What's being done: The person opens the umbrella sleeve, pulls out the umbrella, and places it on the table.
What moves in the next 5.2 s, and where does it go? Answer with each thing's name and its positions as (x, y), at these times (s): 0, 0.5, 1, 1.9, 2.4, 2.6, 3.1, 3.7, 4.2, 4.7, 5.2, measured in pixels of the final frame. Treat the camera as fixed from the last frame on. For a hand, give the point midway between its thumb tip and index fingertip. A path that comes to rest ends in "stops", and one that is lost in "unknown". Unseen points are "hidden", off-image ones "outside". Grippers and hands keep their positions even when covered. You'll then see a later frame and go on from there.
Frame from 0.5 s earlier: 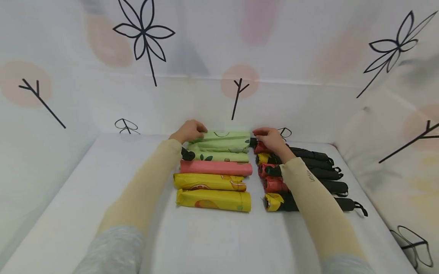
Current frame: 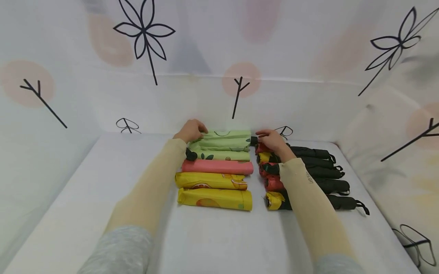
left hand: (211, 135) (211, 135) (211, 135) (210, 135) (209, 135) (209, 135) (208, 135) (207, 136) (204, 136) stops

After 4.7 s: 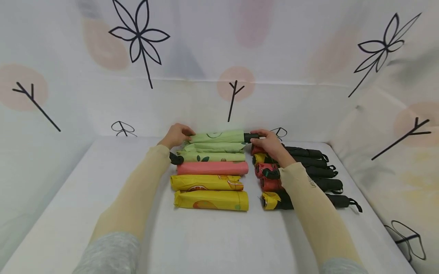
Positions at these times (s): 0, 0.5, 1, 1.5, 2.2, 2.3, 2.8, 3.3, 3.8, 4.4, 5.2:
black folded umbrella with yellow tip: (250, 138) (250, 137) (251, 135) (254, 134) (257, 133) (258, 133) (262, 132) (266, 131) (270, 130) (277, 130) (286, 131)
right hand: (258, 136) (260, 134) (263, 132) (269, 131) (277, 128) (279, 128) (285, 126) (293, 124) (301, 124) (314, 123) (330, 125)

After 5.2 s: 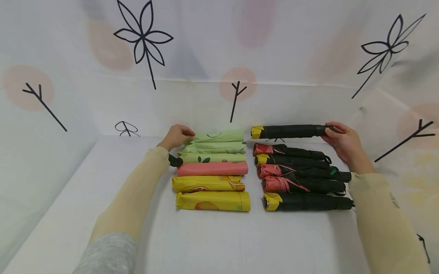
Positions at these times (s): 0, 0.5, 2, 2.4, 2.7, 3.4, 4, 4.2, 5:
black folded umbrella with yellow tip: (288, 132) (290, 135) (288, 141) stops
right hand: (333, 126) (333, 129) (323, 140) (320, 143) (319, 145) (320, 147) (320, 143) (318, 142) (311, 149)

